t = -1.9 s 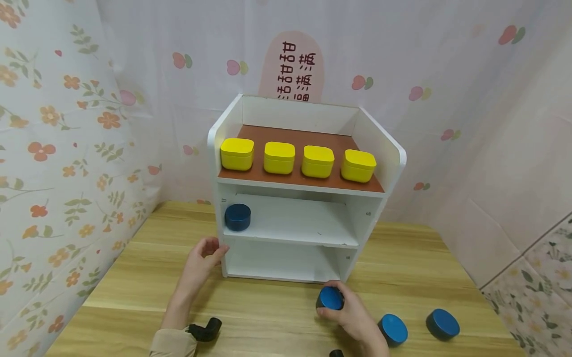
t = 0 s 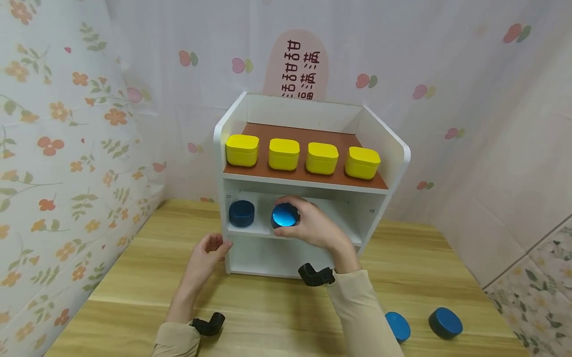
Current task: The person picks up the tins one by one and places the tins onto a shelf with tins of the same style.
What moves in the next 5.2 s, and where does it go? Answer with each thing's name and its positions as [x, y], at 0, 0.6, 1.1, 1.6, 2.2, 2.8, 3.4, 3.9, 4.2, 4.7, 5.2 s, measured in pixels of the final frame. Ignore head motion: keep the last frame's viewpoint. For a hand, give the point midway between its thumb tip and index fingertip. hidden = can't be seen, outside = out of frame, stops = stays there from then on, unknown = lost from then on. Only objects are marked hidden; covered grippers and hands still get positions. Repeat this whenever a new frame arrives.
round blue tin: [398, 326] [398, 326] [398, 326] [398, 326] [398, 326] [398, 326] [398, 326] [398, 326] [398, 326] [393, 326] [386, 315]
right hand: [277, 219] [269, 217] [268, 216] [266, 212] [290, 229] [349, 256] [381, 284] [385, 300] [395, 310] [399, 326] [389, 311]

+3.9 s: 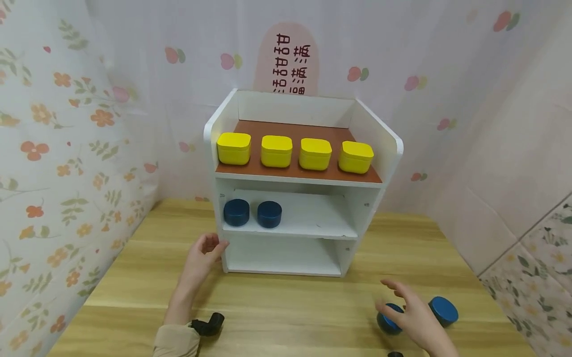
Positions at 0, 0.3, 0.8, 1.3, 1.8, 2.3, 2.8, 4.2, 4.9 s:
round blue tin: [391, 318] [391, 318] [390, 318] [382, 308] [351, 286] [333, 262] [315, 234] [304, 215] [304, 215]
right hand: [382, 292] [392, 302] [395, 317] [386, 303] [354, 282] [335, 259] [318, 232] [306, 212] [317, 211]

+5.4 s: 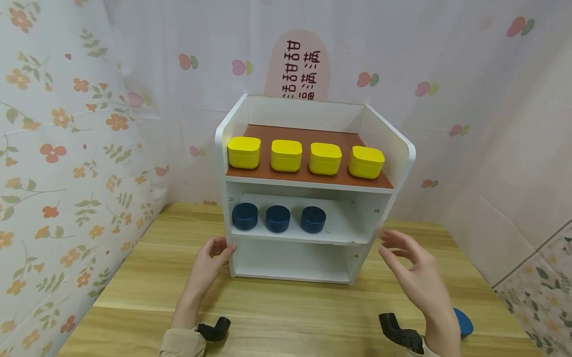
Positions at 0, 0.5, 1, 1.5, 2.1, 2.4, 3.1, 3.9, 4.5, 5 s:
round blue tin: [460, 323] [460, 323] [460, 323] [451, 321] [441, 304] [431, 289] [399, 264] [380, 256] [360, 256] [352, 252]
right hand: [385, 241] [460, 269] [463, 304] [451, 311] [439, 299] [428, 285] [395, 263] [374, 257] [354, 259] [347, 255]

